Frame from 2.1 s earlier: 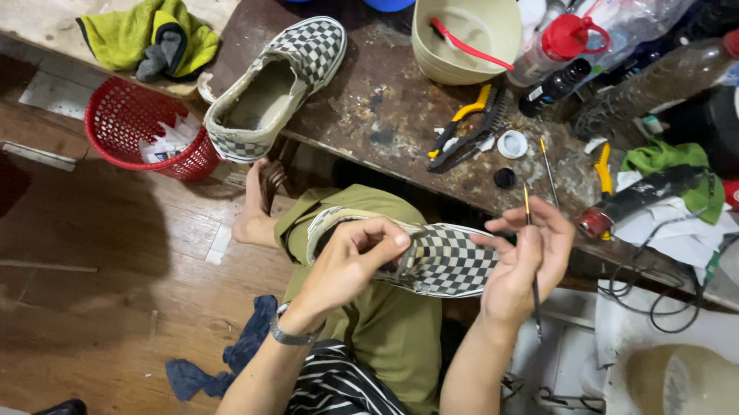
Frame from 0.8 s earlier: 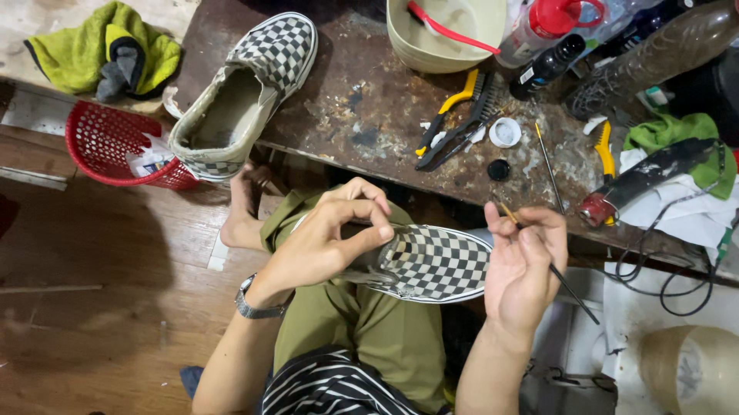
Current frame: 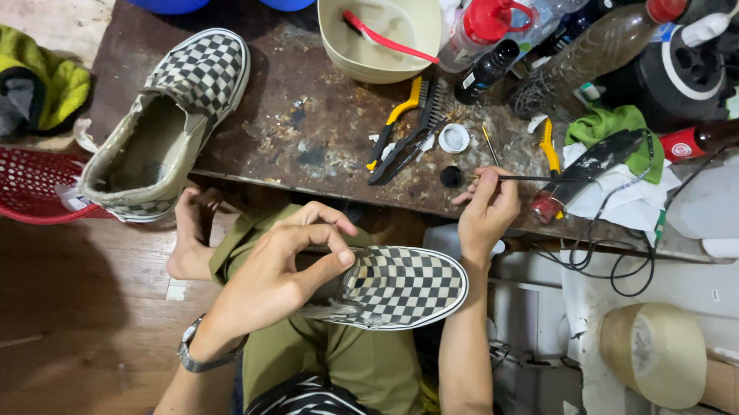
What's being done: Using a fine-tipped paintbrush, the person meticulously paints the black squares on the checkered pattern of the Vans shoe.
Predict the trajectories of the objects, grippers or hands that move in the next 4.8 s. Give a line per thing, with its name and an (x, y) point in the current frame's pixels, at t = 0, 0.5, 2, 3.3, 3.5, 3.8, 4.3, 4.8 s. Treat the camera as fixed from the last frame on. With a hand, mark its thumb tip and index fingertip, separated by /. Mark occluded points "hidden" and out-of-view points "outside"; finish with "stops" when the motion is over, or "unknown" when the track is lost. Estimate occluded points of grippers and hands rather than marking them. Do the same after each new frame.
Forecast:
checkered slip-on shoe: (365, 282) (369, 275) (348, 287) stops
fine black paintbrush with gold ferrule: (527, 178) (511, 174) (453, 323) (446, 323) stops
right hand: (493, 173)/(480, 173) (482, 171)/(471, 171) (414, 302)/(417, 301) (406, 301)/(409, 301) stops

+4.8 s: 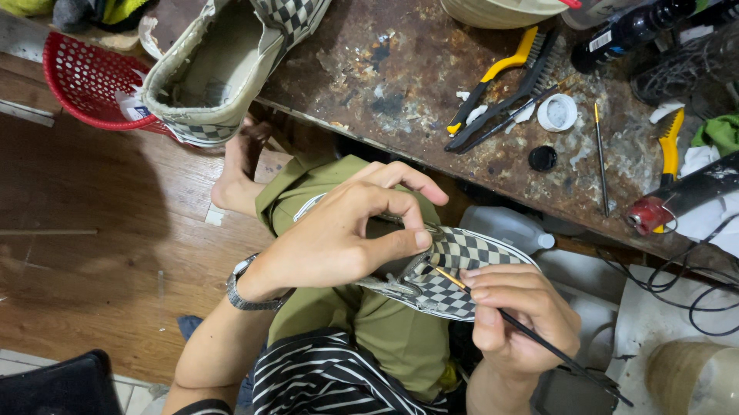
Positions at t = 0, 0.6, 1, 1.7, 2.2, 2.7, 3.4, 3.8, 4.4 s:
fine black paintbrush with gold ferrule: (529, 333) (530, 333) (531, 332) (634, 191) (636, 183) (632, 180) (630, 179) (693, 233) (550, 330)
right hand: (482, 296)/(480, 295) (482, 297)/(479, 295) (487, 295)/(485, 294) (616, 172)/(605, 165) (602, 166)/(587, 165) (598, 164)/(583, 161) (595, 163)/(582, 162) (675, 215)/(671, 208) (511, 295)/(503, 294)

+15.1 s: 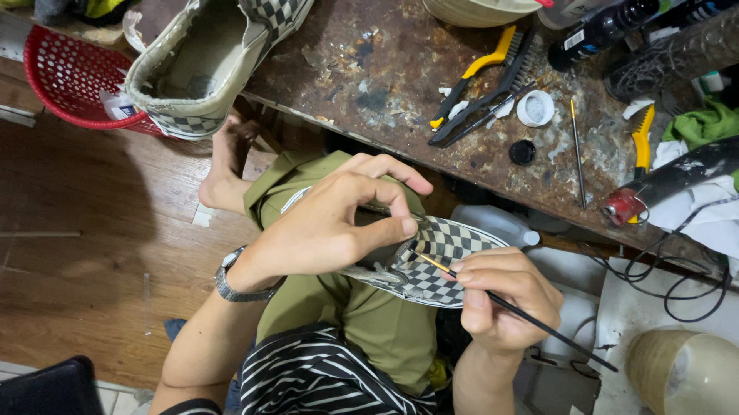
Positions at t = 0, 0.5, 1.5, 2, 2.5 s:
checkered slip-on shoe: (408, 252) (408, 252) (436, 260) (440, 262) (442, 265)
fine black paintbrush with gold ferrule: (513, 309) (514, 310) (581, 322) (507, 368) (510, 384)
left hand: (418, 225)/(401, 241) (419, 225)/(400, 241) (401, 268)/(397, 281) (402, 302)/(407, 304) (402, 306)/(400, 306)
right hand: (472, 277)/(465, 277) (473, 279)/(465, 278) (562, 295)/(549, 273) (467, 341)/(459, 325) (460, 340)/(445, 332)

